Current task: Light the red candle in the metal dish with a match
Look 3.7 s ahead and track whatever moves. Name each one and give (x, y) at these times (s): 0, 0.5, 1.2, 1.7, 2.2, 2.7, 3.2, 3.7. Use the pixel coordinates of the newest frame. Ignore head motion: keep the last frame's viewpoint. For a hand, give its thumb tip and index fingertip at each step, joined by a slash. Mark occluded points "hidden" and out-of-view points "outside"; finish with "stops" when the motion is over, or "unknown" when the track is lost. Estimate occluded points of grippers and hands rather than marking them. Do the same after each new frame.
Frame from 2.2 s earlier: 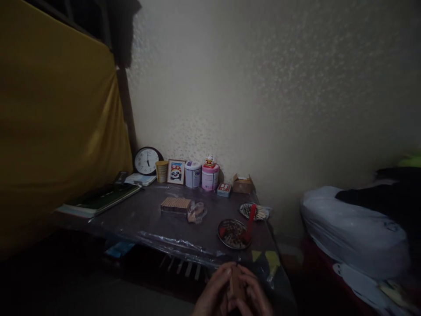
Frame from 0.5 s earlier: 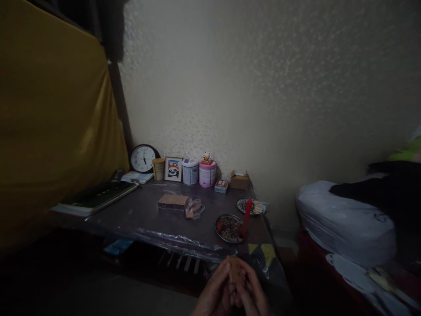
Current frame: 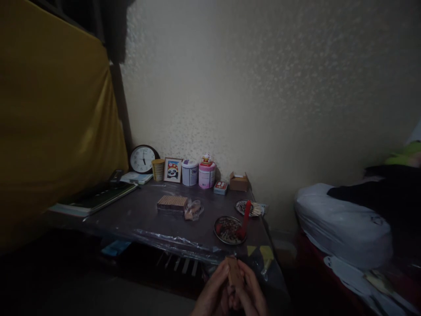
small brown matchbox: (234, 270) (233, 281) (235, 292) (234, 294) (232, 297) (232, 295) (232, 300) (232, 301)
left hand: (230, 265)/(236, 266) (227, 268)/(237, 261) (231, 270)/(246, 278) (232, 271)/(245, 277) (232, 273)/(245, 282) (231, 273)/(243, 289) (231, 275)/(244, 295) (234, 275)/(246, 294)
right hand: (240, 278)/(236, 261) (247, 271)/(243, 270) (243, 275)/(244, 285) (244, 275)/(244, 283) (240, 277)/(241, 286) (246, 276)/(244, 281) (243, 286)/(238, 291) (242, 289)/(239, 296)

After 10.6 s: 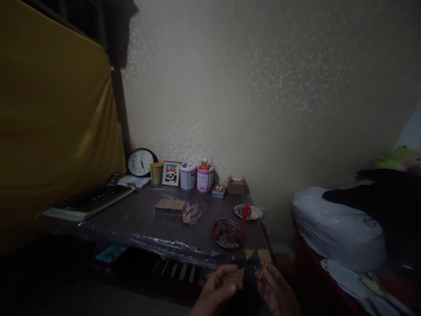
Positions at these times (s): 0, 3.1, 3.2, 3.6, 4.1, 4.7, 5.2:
small brown matchbox: (236, 278) (232, 269) stops
left hand: (232, 287)/(235, 269) (227, 274)/(230, 266) stops

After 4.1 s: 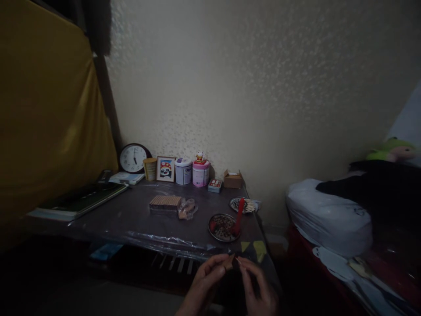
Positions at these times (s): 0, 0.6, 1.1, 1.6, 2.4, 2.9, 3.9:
wooden match: (237, 259) (238, 260) (238, 261) (240, 260) (240, 259) (249, 257) (243, 263)
left hand: (223, 270)/(227, 258) (223, 268)/(227, 259) (225, 270)/(227, 259) (223, 266)/(226, 258) (221, 263)/(223, 258) (222, 264)/(223, 260) (221, 263)/(221, 265)
right hand: (244, 271)/(240, 266) (246, 270)/(241, 266) (246, 270)/(241, 266) (248, 269)/(243, 265) (247, 271)/(242, 265) (256, 260)/(252, 261) (245, 273)/(241, 269)

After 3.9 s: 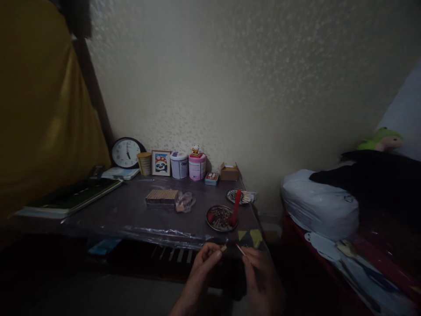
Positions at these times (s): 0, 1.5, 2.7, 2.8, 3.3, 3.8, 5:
small brown matchbox: (223, 248) (214, 237) (209, 236) stops
wooden match: (240, 249) (251, 232) (249, 197) (249, 197) (247, 190) (246, 189) (287, 183)
left hand: (219, 251)/(219, 252) (206, 242)/(210, 237) (208, 240)/(209, 242) stops
right hand: (242, 259)/(239, 255) (262, 237)/(259, 234) (256, 197)/(256, 199) (256, 197)/(257, 198) (254, 190)/(253, 192) (252, 190)/(251, 192) (296, 188)/(295, 191)

